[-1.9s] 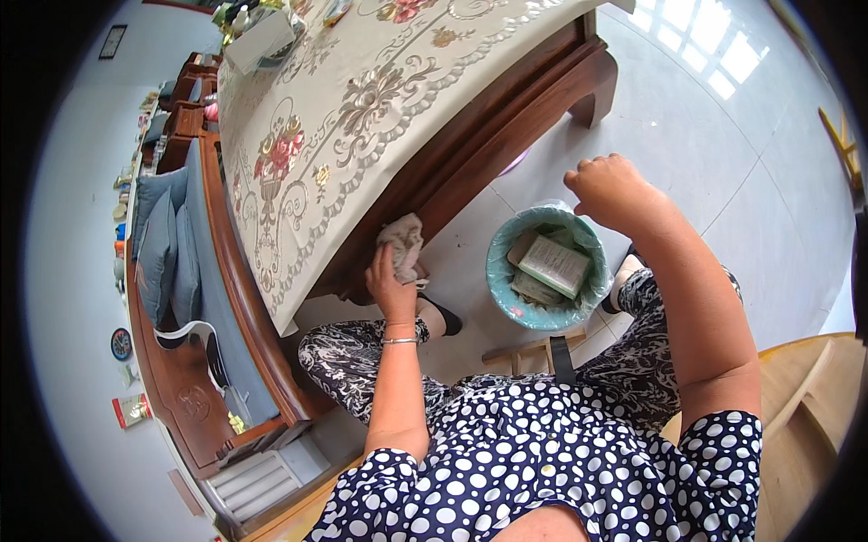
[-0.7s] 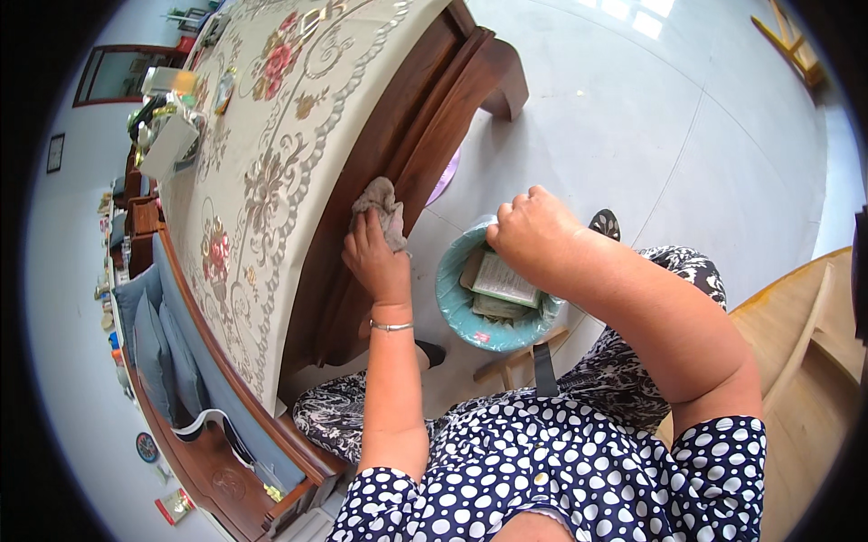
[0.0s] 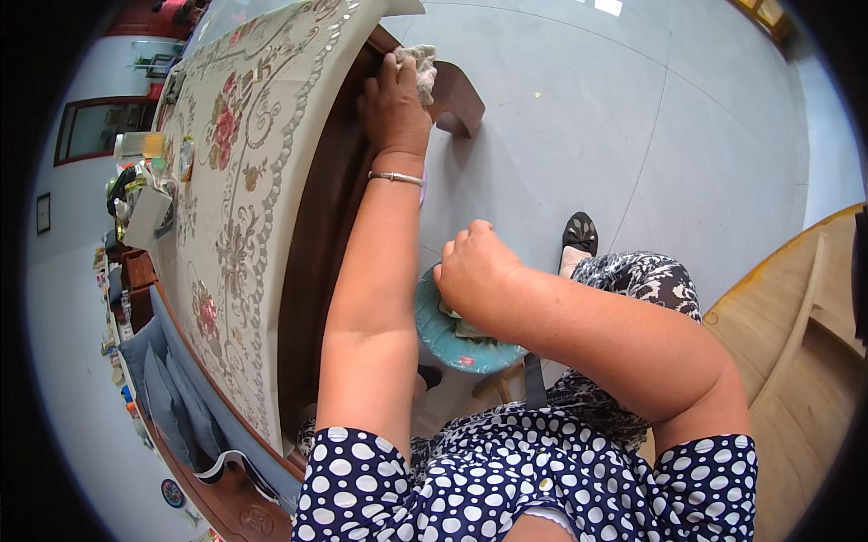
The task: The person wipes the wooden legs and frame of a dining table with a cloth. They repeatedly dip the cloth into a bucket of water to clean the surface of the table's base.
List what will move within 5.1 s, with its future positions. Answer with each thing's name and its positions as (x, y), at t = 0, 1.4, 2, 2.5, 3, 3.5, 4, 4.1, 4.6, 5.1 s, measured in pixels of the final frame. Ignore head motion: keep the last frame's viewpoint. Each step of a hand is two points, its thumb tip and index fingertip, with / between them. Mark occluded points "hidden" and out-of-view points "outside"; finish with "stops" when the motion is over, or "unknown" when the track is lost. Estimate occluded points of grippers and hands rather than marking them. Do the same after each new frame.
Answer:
beige cleaning cloth: (419, 69) (327, 362) (339, 330) (378, 196) (417, 117) (360, 281) (333, 391) (333, 389) (341, 342) (378, 213)
left hand: (416, 96)/(412, 62) (335, 384)/(317, 366) (356, 348)/(332, 331) (387, 231)/(372, 201) (412, 150)/(404, 120) (362, 306)/(350, 289) (338, 404)/(327, 394) (338, 404)/(326, 395) (352, 363)/(335, 345) (375, 247)/(369, 218)
right hand: (487, 300)/(466, 271) (472, 257)/(463, 246) (482, 274)/(466, 257) (496, 290)/(472, 261) (483, 266)/(470, 249) (479, 262)/(471, 235) (472, 266)/(460, 239) (473, 264)/(461, 238) (475, 275)/(463, 249) (487, 281)/(466, 261)

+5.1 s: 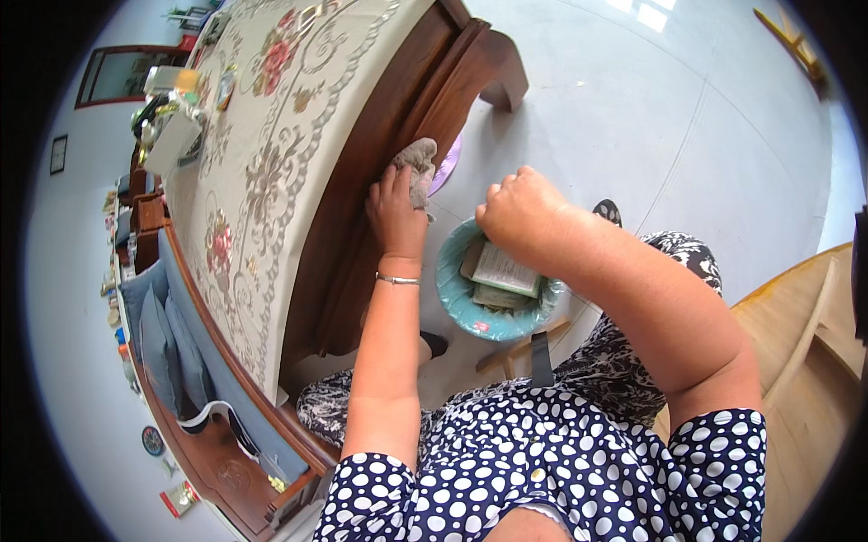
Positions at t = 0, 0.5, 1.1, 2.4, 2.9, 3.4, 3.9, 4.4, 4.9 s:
beige cleaning cloth: (418, 165) (491, 47) (439, 183) (417, 149) (355, 289) (336, 331) (326, 339) (356, 262) (400, 160)
left hand: (409, 198)/(408, 169) (480, 66)/(486, 43) (428, 210)/(432, 183) (406, 179)/(406, 154) (351, 316)/(343, 296) (335, 352)/(327, 337) (330, 357)/(318, 347) (365, 289)/(350, 269) (399, 193)/(394, 176)
right hand: (524, 240)/(506, 219) (527, 246)/(505, 214) (519, 229)/(505, 211) (507, 229)/(502, 203) (512, 217)/(506, 191) (507, 213)/(503, 189) (519, 213)/(514, 187) (526, 228)/(518, 204) (528, 234)/(508, 213)

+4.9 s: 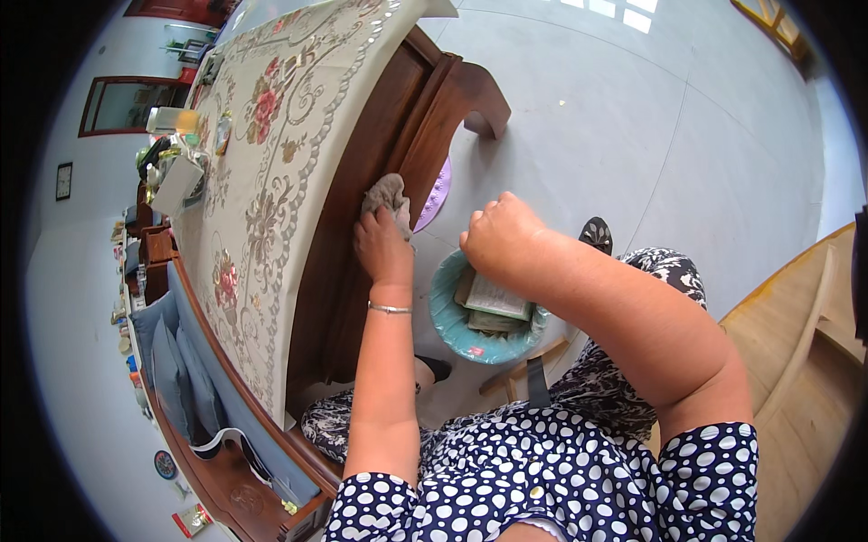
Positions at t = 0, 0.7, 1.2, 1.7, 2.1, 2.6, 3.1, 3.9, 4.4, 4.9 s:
beige cleaning cloth: (388, 198) (454, 67) (425, 155) (371, 291) (357, 338) (411, 174) (411, 153) (343, 326) (378, 219) (418, 125)
left hand: (390, 229)/(384, 213) (455, 95)/(447, 84) (412, 182)/(416, 169) (364, 318)/(363, 301) (356, 361)/(352, 343) (407, 201)/(398, 175) (400, 192)/(397, 160) (356, 346)/(339, 331) (393, 249)/(376, 235) (431, 158)/(415, 145)
right hand: (508, 263)/(488, 243) (497, 292)/(480, 259) (503, 267)/(486, 241) (498, 247)/(482, 231) (489, 251)/(481, 242) (494, 247)/(484, 234) (500, 246)/(487, 231) (499, 242)/(489, 229) (505, 246)/(491, 232) (502, 266)/(487, 245)

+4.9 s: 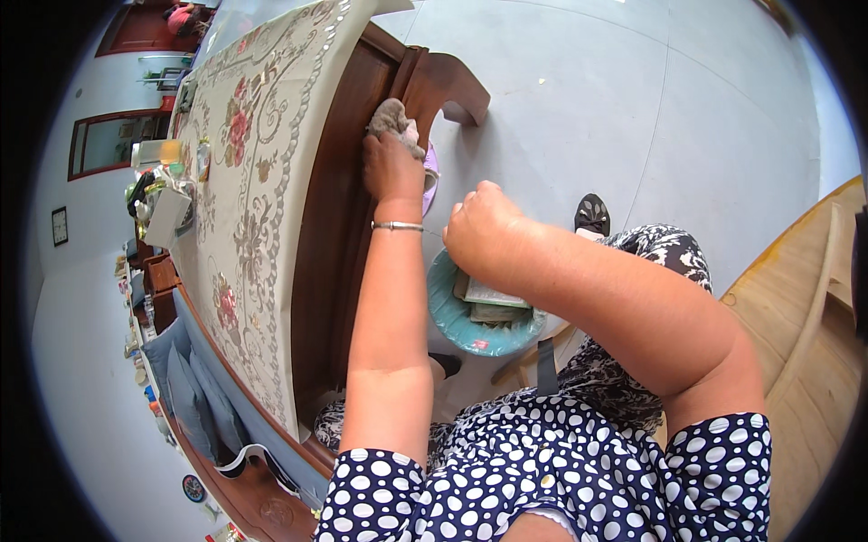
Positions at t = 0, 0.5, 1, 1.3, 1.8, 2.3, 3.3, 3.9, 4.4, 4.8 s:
beige cleaning cloth: (393, 123) (426, 62) (381, 196) (365, 279) (351, 372) (346, 383) (370, 363) (371, 297) (429, 145) (398, 197)
left hand: (411, 155)/(394, 145) (428, 93)/(416, 81) (388, 228)/(373, 209) (371, 304)/(355, 289) (359, 387)/(343, 375) (353, 387)/(339, 385) (344, 369)/(354, 358) (354, 286)/(368, 277) (417, 139)/(419, 130) (385, 184)/(393, 167)
right hand: (492, 258)/(476, 238) (492, 269)/(470, 239) (494, 245)/(479, 230) (487, 246)/(478, 226) (474, 257)/(461, 232) (475, 253)/(464, 231) (487, 252)/(474, 227) (488, 257)/(476, 241) (495, 252)/(480, 234) (496, 254)/(478, 235)

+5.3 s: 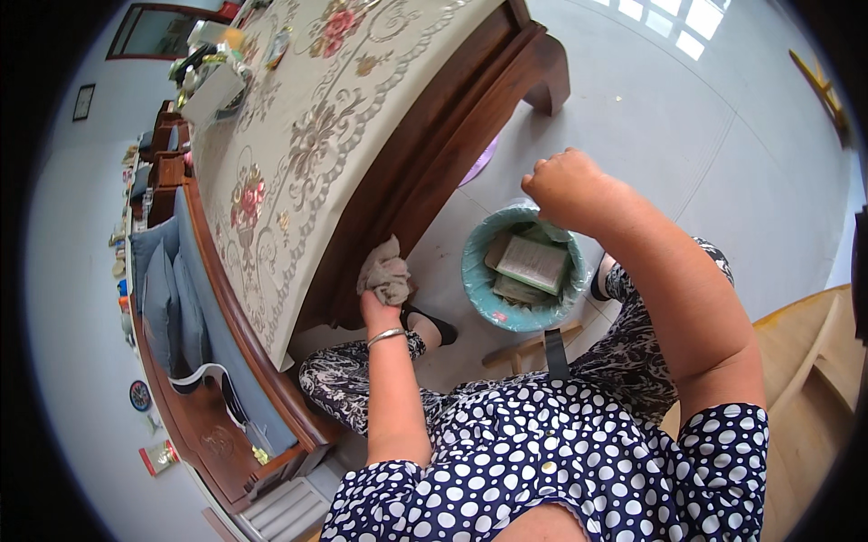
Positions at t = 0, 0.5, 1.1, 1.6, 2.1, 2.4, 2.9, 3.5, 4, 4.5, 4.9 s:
beige cleaning cloth: (385, 272) (359, 317) (386, 270) (452, 183) (508, 174) (455, 154) (520, 57) (511, 62) (465, 119) (385, 239) (395, 217)
left hand: (378, 253)/(378, 263) (335, 320)/(341, 308) (368, 262)/(379, 251) (448, 164)/(462, 161) (507, 172)/(500, 154) (447, 171)/(474, 140) (353, 217)/(318, 161) (352, 210)/(336, 166) (359, 202)/(341, 161) (360, 193)/(344, 156) (364, 190)/(347, 154)
right hand: (550, 219)/(545, 196) (538, 208)/(534, 194) (550, 220)/(542, 203) (556, 214)/(545, 199) (529, 140)/(536, 119) (475, 207)/(458, 116) (523, 70)/(528, 42) (505, 64)/(513, 44) (465, 145)/(463, 124) (385, 269)/(384, 259) (340, 328)/(336, 319)

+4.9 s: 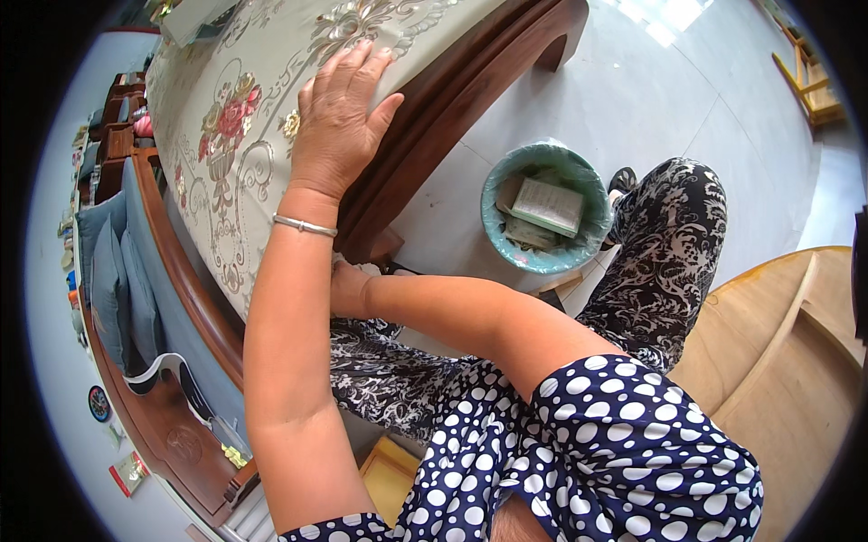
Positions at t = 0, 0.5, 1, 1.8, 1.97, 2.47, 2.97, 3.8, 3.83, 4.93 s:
beige cleaning cloth: (397, 157) (417, 123) (512, 22) (494, 45) (452, 90) (350, 242) (347, 233) (536, 7) (539, 4) (408, 149)
left hand: (392, 103)/(380, 59) (371, 111)/(363, 68) (366, 119)/(357, 74) (373, 119)/(366, 70) (375, 118)/(368, 70) unknown
right hand: (321, 298)/(315, 288) (421, 152)/(415, 149) (503, 33)/(508, 31) (481, 65)/(482, 56) (445, 118)/(446, 108) (346, 265)/(342, 254) (363, 253)/(353, 250) (530, 18)/(531, 8) (536, 18)/(536, 4) (402, 181)/(397, 174)

